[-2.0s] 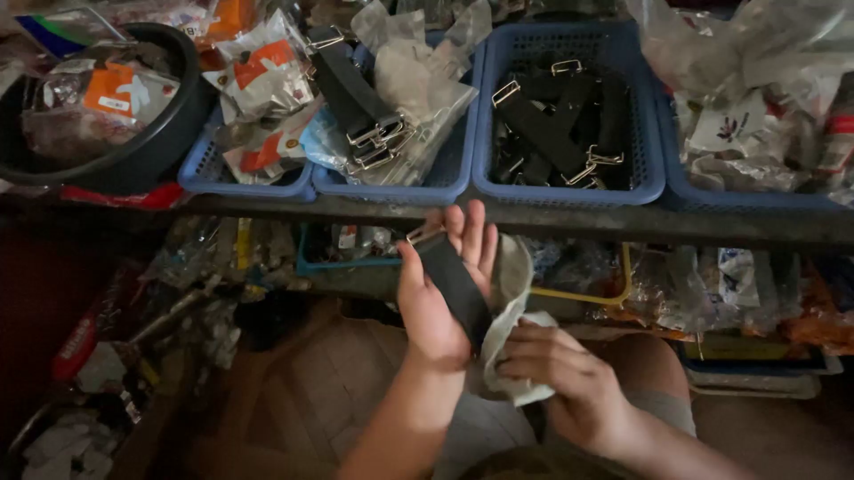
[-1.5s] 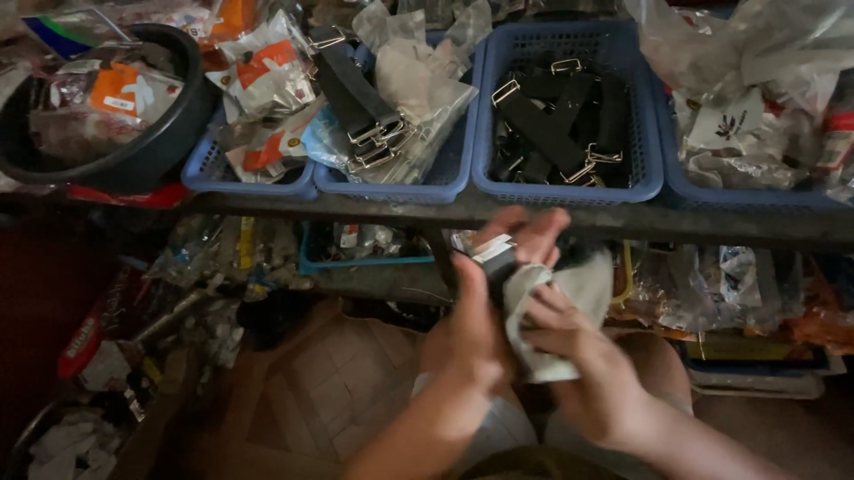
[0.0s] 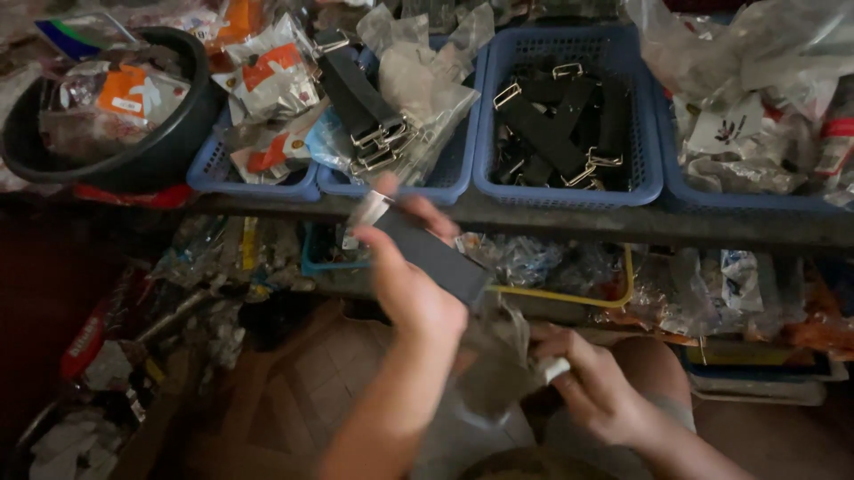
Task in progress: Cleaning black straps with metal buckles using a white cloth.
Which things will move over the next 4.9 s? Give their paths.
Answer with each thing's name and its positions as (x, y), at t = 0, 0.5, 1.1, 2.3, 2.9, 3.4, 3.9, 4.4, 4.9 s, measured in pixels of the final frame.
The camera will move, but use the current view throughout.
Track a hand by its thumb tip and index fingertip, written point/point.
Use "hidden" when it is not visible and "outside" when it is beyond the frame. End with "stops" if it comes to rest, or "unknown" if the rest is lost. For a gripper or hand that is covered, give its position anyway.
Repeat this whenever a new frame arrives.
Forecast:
white cloth: (504, 363) (574, 378) (579, 367) (641, 385) (621, 387) (573, 330) (507, 288) (523, 300) (542, 368)
black strap with metal buckles: (430, 253) (352, 94) stops
black strap with metal buckles: (543, 135) (543, 135) (543, 135) (549, 150) (456, 74) (495, 317) (509, 328) (517, 333) (472, 297)
left hand: (355, 234)/(389, 180) (361, 22)/(350, 14) (550, 246)/(552, 214) (534, 161)/(553, 131) (468, 69)/(474, 43) (468, 260)/(512, 251) (474, 269)/(519, 252) (483, 276)/(534, 244) (424, 244)/(471, 210)
right hand: (557, 379)/(540, 363) (611, 353)/(596, 332) (636, 329)/(620, 307) (698, 357)/(681, 313) (657, 369)/(696, 330) (566, 351)/(575, 309) (530, 304)/(508, 288) (532, 313)/(527, 300) (571, 344)/(569, 332)

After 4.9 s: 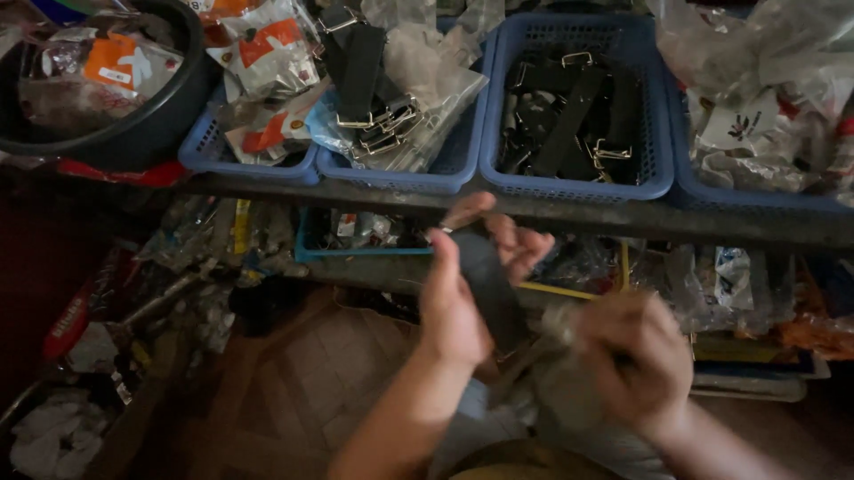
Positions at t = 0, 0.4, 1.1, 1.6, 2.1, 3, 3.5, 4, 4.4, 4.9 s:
white cloth: (554, 363) (522, 340) (578, 326) (567, 306) (539, 361) (552, 380) (571, 349) (551, 344) (569, 367) (565, 366)
black strap with metal buckles: (488, 288) (493, 292) (526, 287) (530, 319) (495, 300) (537, 304) (535, 311) (465, 278) (492, 296) (441, 241)
left hand: (439, 231)/(489, 196) (445, 261)/(497, 227) (502, 277)/(468, 220) (486, 269)/(535, 227) (441, 262)/(481, 251) (502, 280)/(555, 269) (490, 269)/(539, 257) (391, 240)/(444, 216) (429, 237)/(483, 225) (359, 183)/(422, 159)
right hand: (584, 338)/(584, 326) (535, 352)/(523, 336) (558, 335)/(573, 311) (569, 315)/(571, 284) (558, 375)/(540, 357) (553, 342)/(534, 334) (584, 314)/(572, 296) (580, 327)/(568, 308) (579, 338)/(554, 320) (604, 362)/(583, 342)

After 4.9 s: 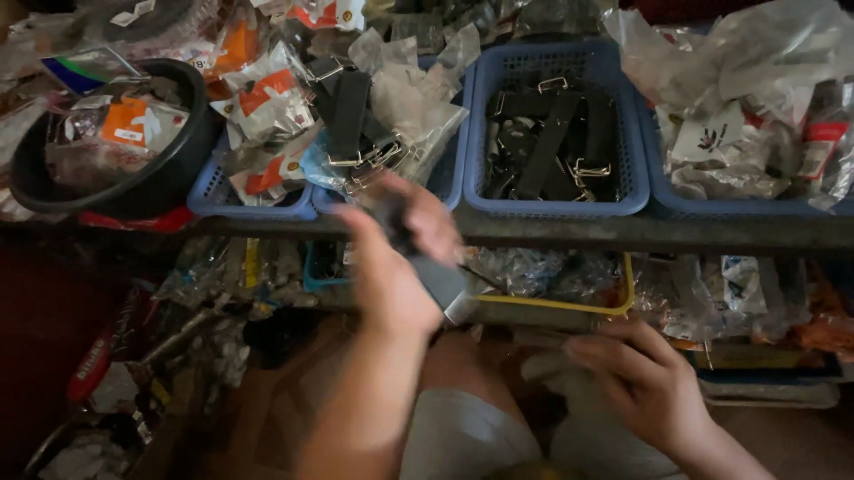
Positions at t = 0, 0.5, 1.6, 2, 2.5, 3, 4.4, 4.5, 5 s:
white cloth: (560, 373) (579, 381) (570, 377) (561, 347) (512, 323) (529, 312) (534, 295) (518, 347) (561, 362)
black strap with metal buckles: (424, 260) (332, 101) (357, 100) stops
black strap with metal buckles: (547, 145) (547, 145) (463, 141) (490, 286) (504, 289) (521, 296) (523, 300) (503, 285) (481, 283)
left hand: (339, 213)/(394, 187) (406, 87)/(398, 70) (439, 67)/(475, 23) (447, 232)/(522, 206) (478, 251)/(555, 242) (493, 264)/(568, 264) (513, 280)/(577, 239) (483, 266)/(547, 226) (422, 246)/(479, 198)
right hand: (598, 368)/(576, 348) (593, 385)/(575, 368) (567, 387)/(553, 378) (578, 352)/(562, 331) (523, 330)/(512, 314) (547, 323)/(530, 299) (551, 304)/(535, 290) (533, 330)/(512, 326) (581, 311)/(562, 292)

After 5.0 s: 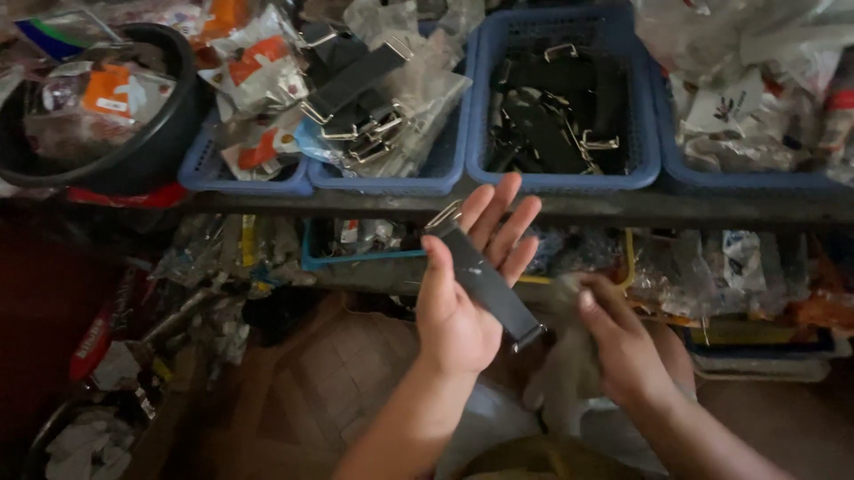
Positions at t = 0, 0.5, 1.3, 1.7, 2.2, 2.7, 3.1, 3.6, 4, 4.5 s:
white cloth: (566, 357) (555, 341) (514, 362) (553, 378) (511, 311) (517, 369) (539, 346) (535, 321) (521, 366) (582, 383)
black strap with metal buckles: (488, 284) (497, 279) (500, 306) (464, 289) (468, 280) (483, 257) (485, 247) (490, 257) (487, 263) (372, 109)
left hand: (425, 242)/(486, 191) (439, 248)/(450, 217) (473, 279)/(521, 214) (391, 245)/(442, 201) (424, 260)/(478, 220) (393, 219)/(430, 179) (471, 245)/(490, 193) (462, 233)/(511, 233) (474, 246)/(499, 214) (378, 107)/(377, 54)
right hand: (588, 306)/(567, 285) (566, 323)/(576, 300) (519, 334)/(503, 325) (544, 356)/(523, 350) (499, 326)/(496, 285) (510, 340)/(507, 334) (530, 333)/(536, 335) (534, 331)/(523, 258) (515, 352)/(510, 328) (588, 344)/(572, 343)

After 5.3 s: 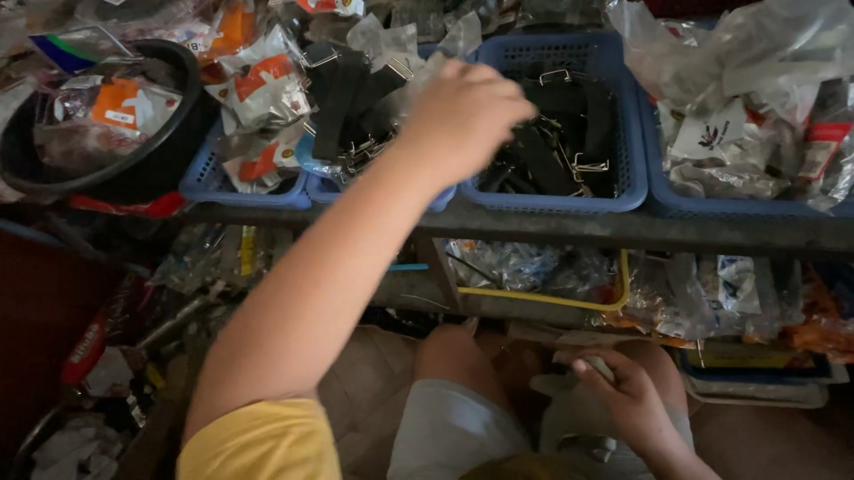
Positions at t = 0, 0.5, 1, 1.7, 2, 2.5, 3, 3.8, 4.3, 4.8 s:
white cloth: (576, 407) (578, 410) (561, 389) (523, 328) (494, 300) (497, 381) (502, 338) (576, 317) (546, 312) (543, 334)
black strap with metal buckles: (540, 159) (552, 171) (433, 173) (462, 313) (469, 313) (415, 281) (466, 332) (429, 282) (492, 326) (466, 313)
left hand: (508, 125)/(534, 108) (531, 192)/(578, 153) (392, 159)/(404, 136) (447, 273)/(487, 220) (452, 279)/(494, 227) (380, 243)/(418, 184) (452, 289)/(483, 228) (383, 276)/(407, 206) (458, 305)/(523, 260) (418, 280)/(455, 227)
right hand: (584, 368)/(571, 365) (588, 370)/(579, 371) (598, 369)/(568, 338) (542, 312)/(535, 280) (498, 310)/(486, 288) (526, 388)/(482, 378) (504, 345)/(495, 334) (633, 283)/(642, 265) (538, 292)/(544, 282) (538, 294)/(546, 284)

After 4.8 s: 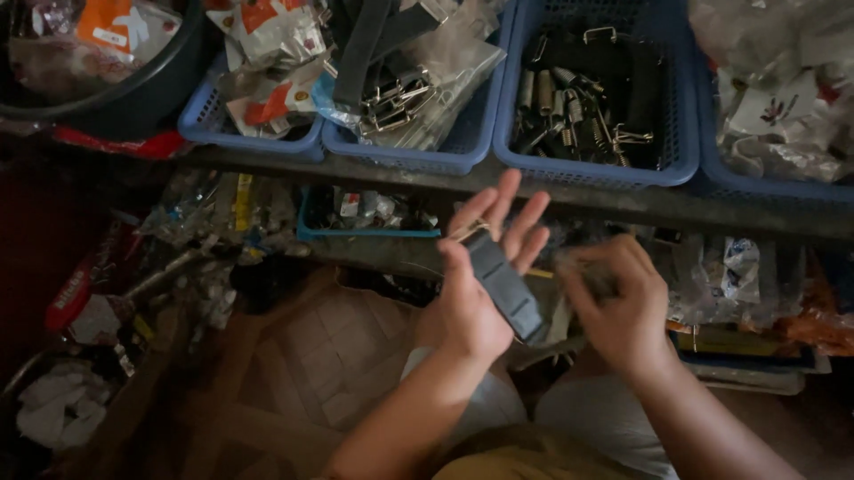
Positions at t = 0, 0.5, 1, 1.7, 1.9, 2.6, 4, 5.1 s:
white cloth: (567, 313) (550, 331) (567, 304) (557, 281) (588, 288) (573, 312) (530, 316) (573, 364)
black strap with metal buckles: (504, 287) (487, 279) (505, 264) (541, 302) (525, 292) (552, 305) (472, 284) hidden
left hand: (450, 247)/(493, 193) (412, 242)/(458, 181) (457, 267)/(454, 193) (501, 273)/(556, 241) (491, 268)/(539, 228) (511, 268)/(560, 244) (416, 295)/(464, 237) unknown
right hand: (565, 272)/(575, 262) (571, 286)/(576, 272) (563, 325)/(581, 300) (562, 285)/(557, 274) (612, 263)/(618, 254) (574, 274)/(570, 256) (536, 327)/(526, 307) (577, 362)/(568, 349)

